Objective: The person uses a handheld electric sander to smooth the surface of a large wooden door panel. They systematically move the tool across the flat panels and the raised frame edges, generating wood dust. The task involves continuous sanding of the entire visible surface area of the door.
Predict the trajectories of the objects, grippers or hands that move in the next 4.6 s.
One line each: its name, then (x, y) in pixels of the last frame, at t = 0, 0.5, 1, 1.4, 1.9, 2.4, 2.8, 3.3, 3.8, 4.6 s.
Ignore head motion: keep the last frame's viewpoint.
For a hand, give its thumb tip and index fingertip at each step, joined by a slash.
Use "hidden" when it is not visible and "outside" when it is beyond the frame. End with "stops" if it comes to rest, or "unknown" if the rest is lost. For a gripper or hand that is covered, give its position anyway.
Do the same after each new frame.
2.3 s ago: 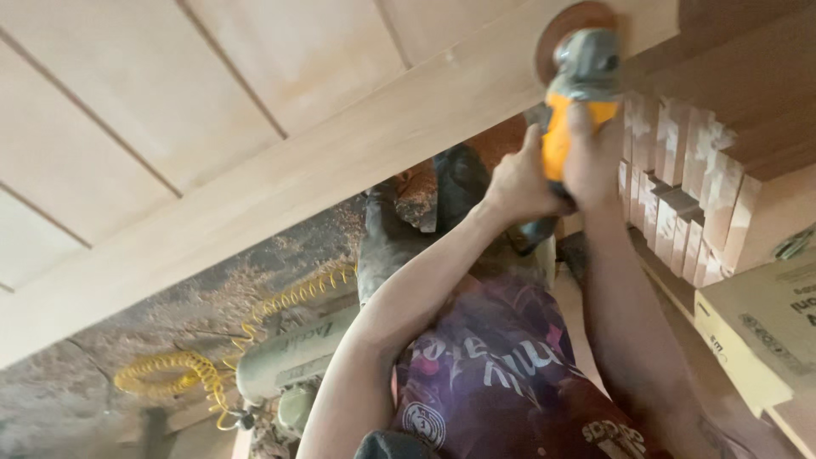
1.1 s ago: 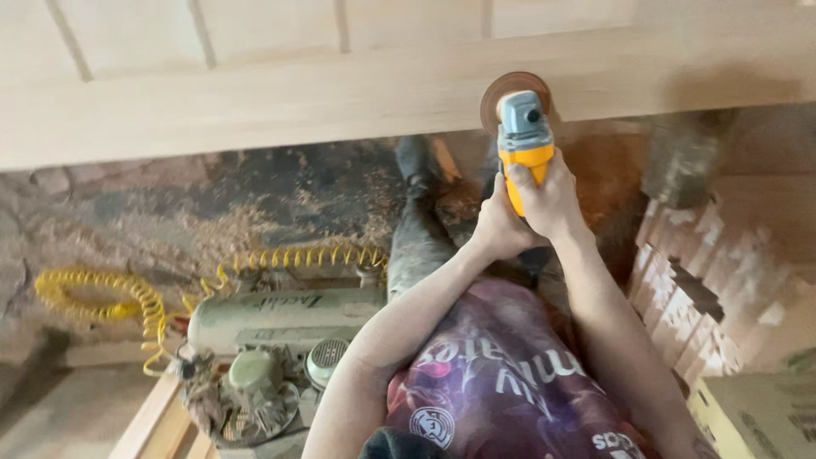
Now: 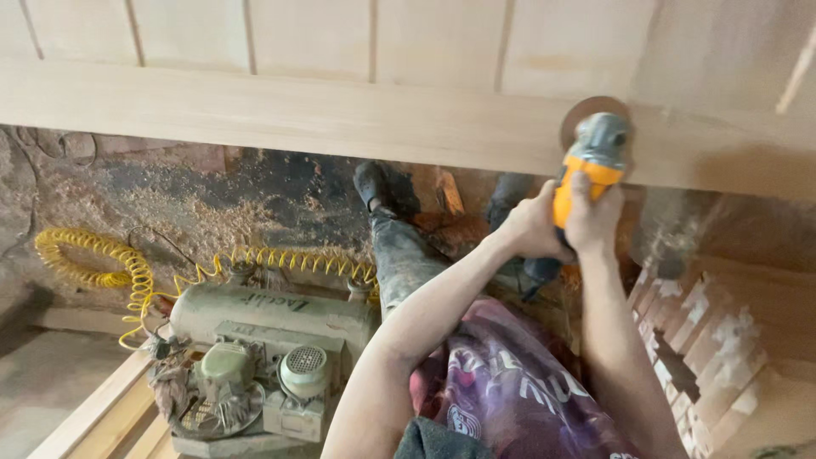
orange and gray electric disc sander: (592, 170) (283, 122) (206, 171) (338, 203) (386, 254) (228, 256) (63, 293) (23, 267) outside outside
left hand: (571, 260)/(555, 188) (306, 202)/(289, 150) (277, 235)/(235, 206) (363, 284)/(326, 234) (395, 335)/(395, 290) (282, 333)/(283, 289) (127, 355)/(131, 317) (76, 321)/(67, 304) outside outside
right hand: (579, 174)/(579, 164) (272, 128)/(294, 118) (187, 205)/(202, 173) (322, 218)/(333, 192) (361, 274)/(369, 246) (218, 283)/(212, 252) (75, 325)/(65, 291) (18, 281)/(22, 264) outside outside

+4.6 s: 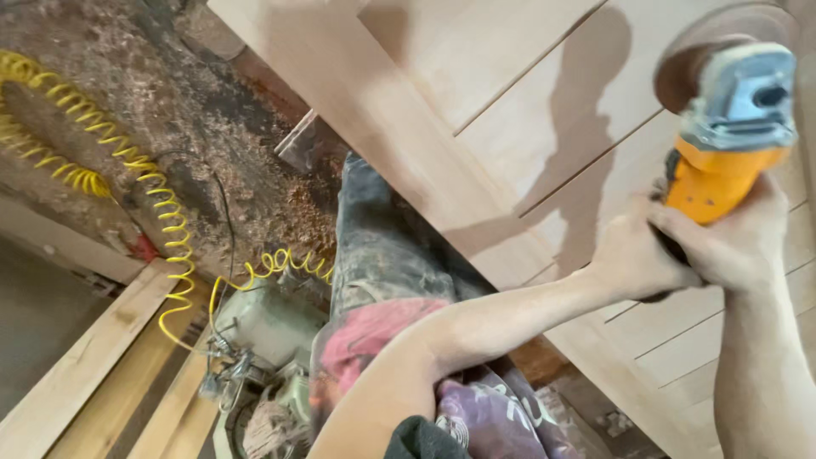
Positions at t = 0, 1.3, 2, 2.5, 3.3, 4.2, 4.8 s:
orange and gray electric disc sander: (727, 147) (528, 132) (498, 114) (457, 54) (511, 155) (512, 142) (467, 90)
left hand: (707, 279)/(671, 204) (588, 199)/(552, 167) (567, 186)/(550, 170) (536, 132)/(486, 94) (573, 214)/(554, 192) (577, 196)/(552, 171) (547, 157)/(519, 140)
right hand: (655, 205)/(691, 168) (523, 170)/(534, 134) (490, 154)/(495, 116) (449, 109)/(459, 71) (502, 182)/(512, 136) (503, 176)/(511, 134) (462, 127)/(473, 83)

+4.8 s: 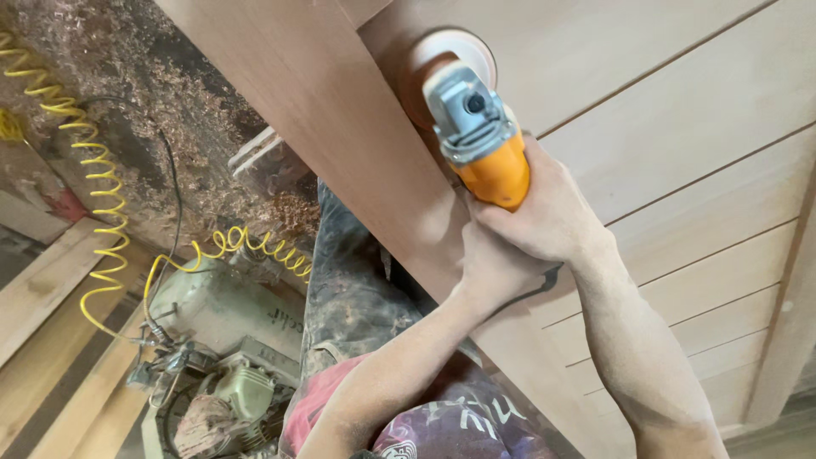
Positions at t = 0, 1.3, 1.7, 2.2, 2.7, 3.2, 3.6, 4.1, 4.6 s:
orange and gray electric disc sander: (482, 145) (503, 145) (638, 133) (644, 140) (590, 159) (600, 83) (475, 139) (676, 31) (524, 114)
left hand: (558, 238)/(529, 207) (576, 250)/(559, 203) (621, 263)/(590, 187) (631, 264)/(605, 201) (624, 258)/(618, 214) (617, 213)/(614, 142) (597, 225)/(586, 178) (742, 160)/(709, 135) (643, 194)/(619, 153)
right hand: (473, 203)/(492, 145) (498, 208)/(525, 156) (590, 186)/(605, 154) (610, 192)/(625, 158) (578, 211)/(619, 149) (568, 136)/(593, 99) (518, 174)/(533, 105) (662, 98)/(692, 33) (562, 171)/(576, 122)

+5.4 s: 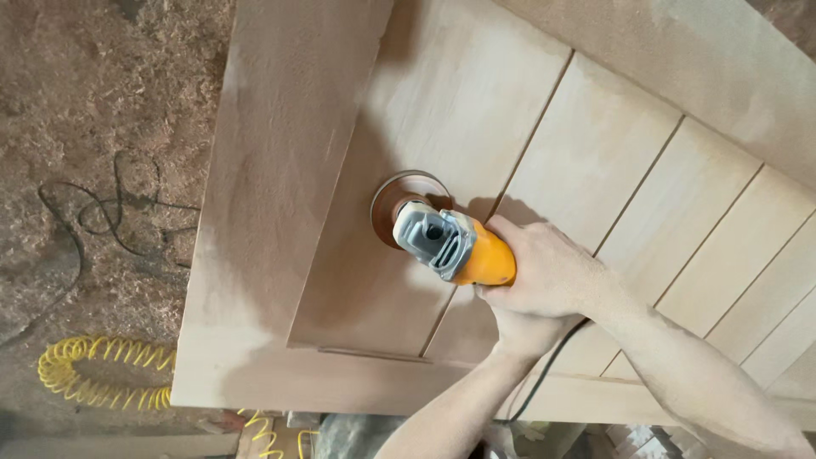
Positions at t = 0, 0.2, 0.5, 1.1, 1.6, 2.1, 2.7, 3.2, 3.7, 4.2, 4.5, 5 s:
orange and gray electric disc sander: (462, 249) (516, 150) (498, 111) (570, 137) (496, 104) (480, 242) (487, 221) (571, 170) (457, 304) (473, 331) (531, 343) (606, 332)
left hand: (586, 284)/(552, 235) (598, 247)/(564, 199) (545, 246)/(497, 167) (565, 272)/(534, 189) (540, 250)/(503, 172) (561, 313)/(516, 242) (563, 293)/(521, 235) (621, 280)/(560, 220) (549, 348)/(510, 317) (560, 379)/(519, 343) (602, 386)/(551, 343) (670, 380)/(634, 339)
right hand: (491, 287)/(487, 234) (512, 209)/(520, 155) (479, 177)/(490, 134) (542, 186)/(545, 152) (476, 174)/(498, 139) (481, 292)/(488, 221) (481, 273)/(491, 215) (551, 231)/(556, 191) (475, 353)/(472, 293) (476, 388)/(470, 334) (527, 391)/(527, 343) (607, 371)/(612, 329)

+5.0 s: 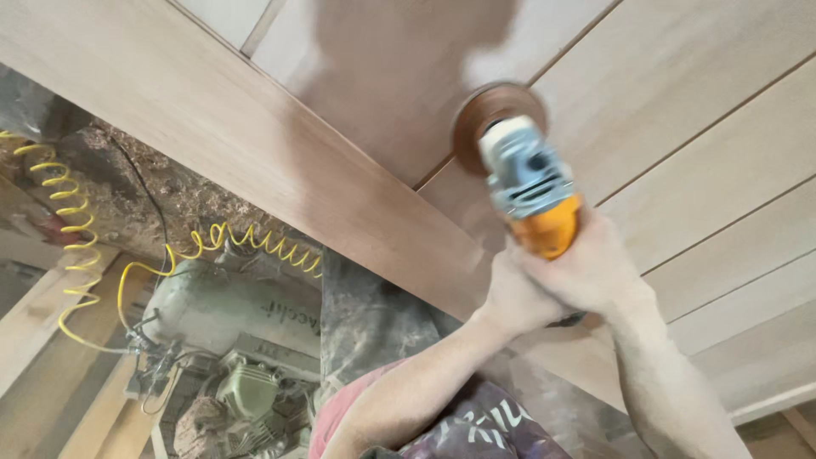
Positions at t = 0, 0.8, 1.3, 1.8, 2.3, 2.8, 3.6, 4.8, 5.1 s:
orange and gray electric disc sander: (537, 204) (503, 184) (614, 63) (465, 118) (507, 82) (544, 378) (610, 358) (596, 390) (569, 404)
left hand: (589, 286)/(566, 228) (562, 264)/(535, 204) (627, 218)/(591, 129) (570, 207)/(540, 152) (597, 173)/(585, 100) (447, 419)/(518, 381) (480, 387)/(512, 371) (482, 418)/(523, 401) (469, 433)/(523, 403)
right hand: (516, 250)/(546, 203) (486, 240)/(516, 190) (555, 141)/(575, 92) (451, 169)/(478, 101) (501, 143)/(553, 34) (478, 376)/(527, 366) (529, 381)/(561, 334) (533, 417)/(549, 363) (525, 424)/(546, 382)

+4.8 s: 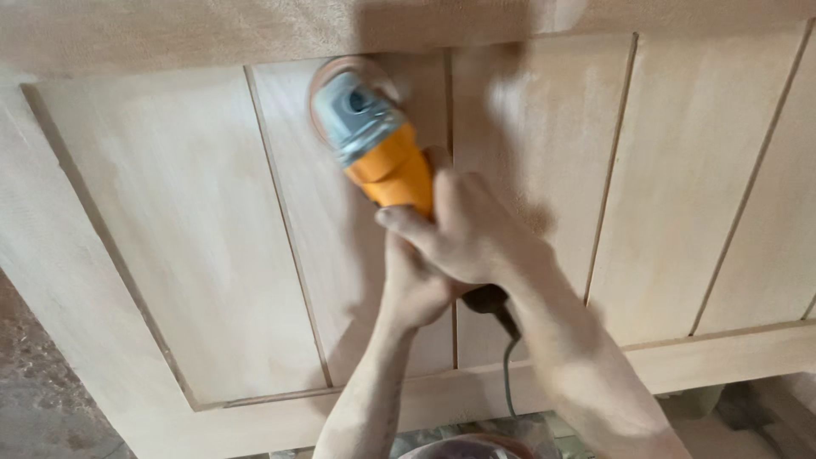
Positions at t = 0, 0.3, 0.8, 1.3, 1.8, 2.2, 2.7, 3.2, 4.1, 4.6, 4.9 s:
orange and gray electric disc sander: (376, 147) (479, 145) (317, 263) (266, 122) (243, 147) (269, 205) (265, 169) (303, 166) (377, 234) (479, 162) (467, 114)
left hand: (482, 254)/(457, 204) (554, 272)/(511, 193) (416, 260)/(402, 248) (328, 117)/(310, 129) (292, 117)/(288, 137) (283, 135)/(275, 146) (303, 142)/(303, 150) (364, 160)/(343, 176) (430, 167)/(419, 197) (547, 92)/(529, 111) (550, 67)/(512, 110)
right hand: (383, 214)/(405, 179) (470, 206)/(496, 162) (335, 278)/(345, 242) (278, 151)/(274, 126) (260, 167)/(255, 148) (286, 201)/(277, 177) (281, 188)/(278, 165) (313, 198)/(303, 176) (398, 248)/(375, 218) (488, 181)/(456, 158) (480, 143)/(460, 123)

